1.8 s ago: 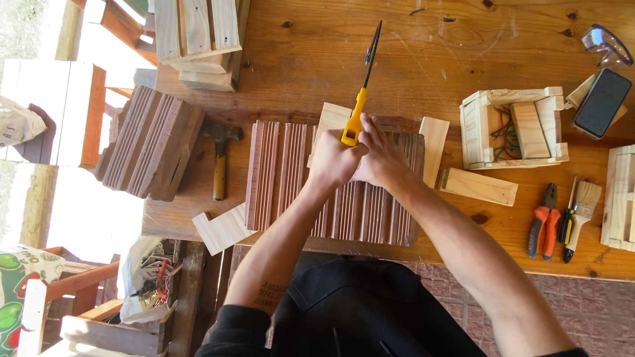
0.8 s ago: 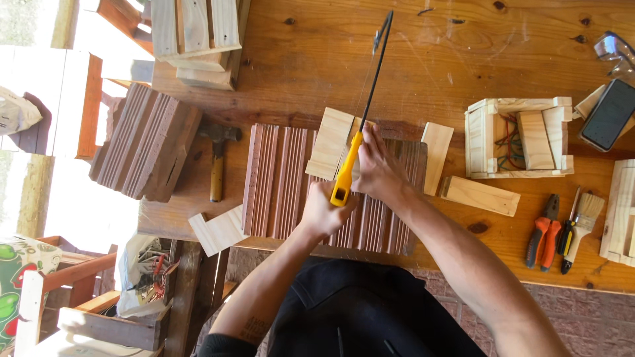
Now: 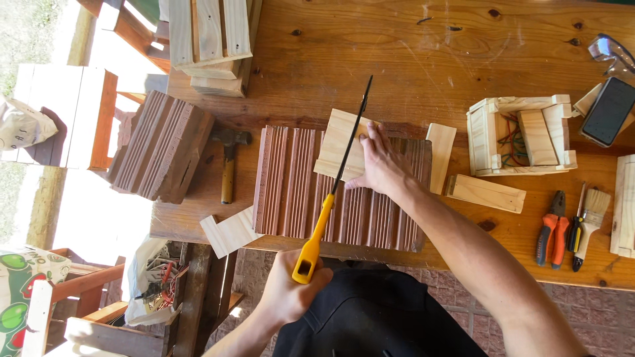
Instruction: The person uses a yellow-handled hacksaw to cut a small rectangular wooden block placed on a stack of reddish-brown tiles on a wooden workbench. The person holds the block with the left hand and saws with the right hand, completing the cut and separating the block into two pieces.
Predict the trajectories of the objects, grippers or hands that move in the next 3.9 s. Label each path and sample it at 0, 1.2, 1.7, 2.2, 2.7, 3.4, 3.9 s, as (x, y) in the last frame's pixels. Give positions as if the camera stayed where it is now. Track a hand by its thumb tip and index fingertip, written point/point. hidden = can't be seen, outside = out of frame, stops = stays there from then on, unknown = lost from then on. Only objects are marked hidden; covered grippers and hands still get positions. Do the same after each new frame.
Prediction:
yellow-handled hacksaw: (333, 190) (348, 170) (345, 176) (367, 103) (332, 189) (368, 130) (331, 194)
left hand: (331, 272)/(312, 282) (339, 250)/(332, 257) (334, 256)/(315, 260) (357, 173)/(347, 178) (325, 262)/(314, 270) (353, 205)/(341, 209) (321, 270)/(310, 275)

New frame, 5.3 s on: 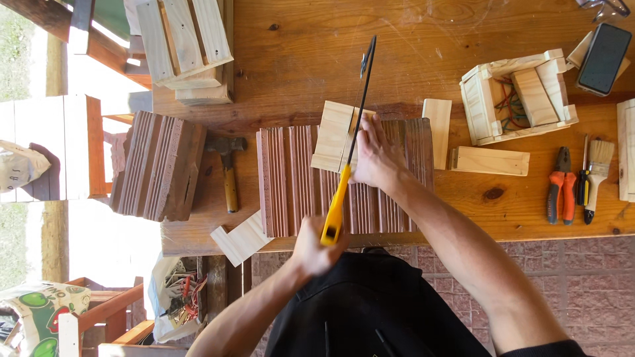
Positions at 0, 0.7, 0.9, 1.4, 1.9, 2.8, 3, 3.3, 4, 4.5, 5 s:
yellow-handled hacksaw: (349, 159) (348, 132) (367, 98) (349, 175) (324, 186) (344, 139) (345, 101) (354, 71) (330, 182) (342, 122) (347, 127)
left hand: (345, 239)/(335, 246) (343, 212)/(336, 219) (362, 174)/(354, 182) (349, 261)/(333, 268) (329, 285)/(309, 290) (357, 222)/(349, 231) (354, 173)/(349, 183) (362, 138)/(357, 149) (346, 266)/(333, 274) (345, 202)/(338, 211) (351, 213)/(341, 216)
right hand: (352, 179)/(362, 133) (351, 180)/(358, 132) (354, 169)/(356, 130) (355, 177)/(362, 124) (346, 189)/(359, 126) (348, 182)/(354, 129) (349, 179)/(353, 130) (346, 185)/(352, 130) (344, 183)/(352, 122) (341, 177)/(351, 127) (345, 181)/(352, 131)

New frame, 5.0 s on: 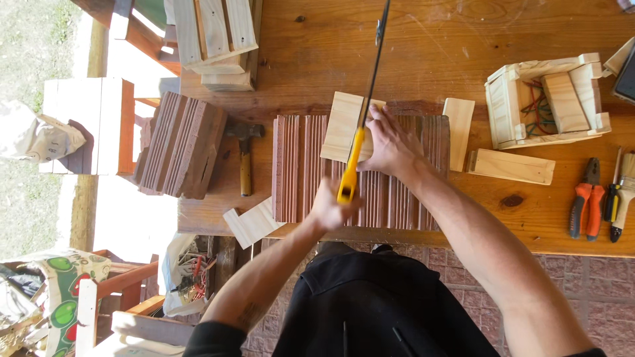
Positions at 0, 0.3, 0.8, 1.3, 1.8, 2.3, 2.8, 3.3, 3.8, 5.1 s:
yellow-handled hacksaw: (363, 119) (334, 184) (341, 143) (346, 126) (375, 80) (380, 69) (378, 83) (403, 94) (378, 107) (369, 157)
left hand: (360, 205)/(350, 207) (338, 268)/(326, 273) (335, 238)/(323, 239) (344, 214)/(332, 217) (370, 154)/(361, 159) (379, 143)/(372, 152) (384, 165)/(380, 161) (348, 170)/(358, 149) (353, 103)/(350, 101) (346, 113)/(345, 97)
right hand: (357, 172)/(369, 124) (356, 174)/(370, 126) (353, 174)/(370, 121) (353, 173)/(367, 120) (363, 173)/(370, 126) (361, 170)/(366, 127) (363, 180)/(373, 153) (380, 167)/(400, 166) (372, 191)/(391, 187) (350, 232)/(354, 240)

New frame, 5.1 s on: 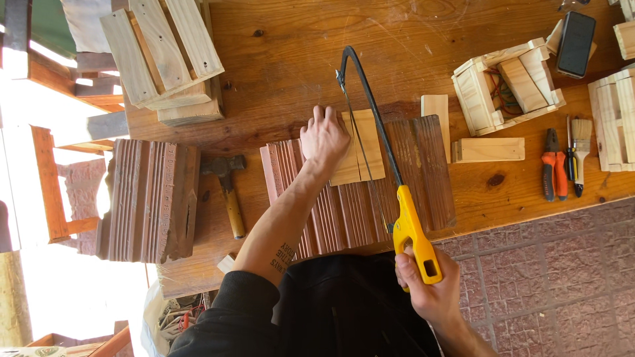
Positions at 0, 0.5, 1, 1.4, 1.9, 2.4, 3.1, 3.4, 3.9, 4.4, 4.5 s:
yellow-handled hacksaw: (394, 177) (373, 142) (366, 141) (400, 207) (357, 119) (362, 111) (368, 110) (365, 122) (368, 193) (375, 137) (372, 145)
left hand: (336, 129)/(330, 111) (339, 115)/(334, 119) (337, 113)/(332, 117) (338, 114)/(334, 119) stops
right hand: (398, 261)/(401, 267) (373, 209)/(383, 224) (367, 215)/(378, 234) (402, 293)/(413, 310) (357, 195)/(363, 209) (359, 192)/(366, 205) (358, 191)/(372, 206) (353, 204)/(368, 219) (364, 278)/(378, 286) (367, 223)/(378, 233) (366, 228)/(376, 236)

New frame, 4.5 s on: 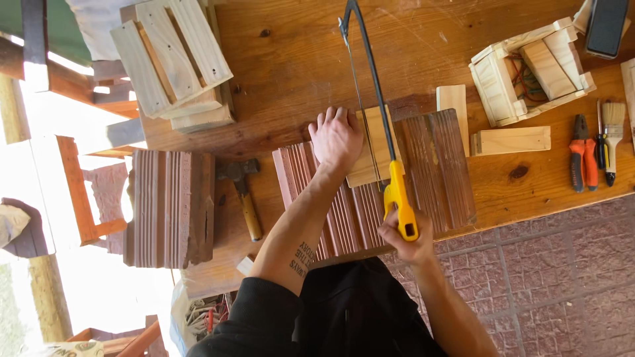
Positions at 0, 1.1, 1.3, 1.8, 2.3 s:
yellow-handled hacksaw: (385, 140) (393, 168) (387, 148) (387, 148) (396, 155)
right hand: (381, 226)/(392, 234) (389, 245)/(404, 257) (383, 230)/(396, 240) (383, 232)/(395, 241) (399, 244)/(406, 250)

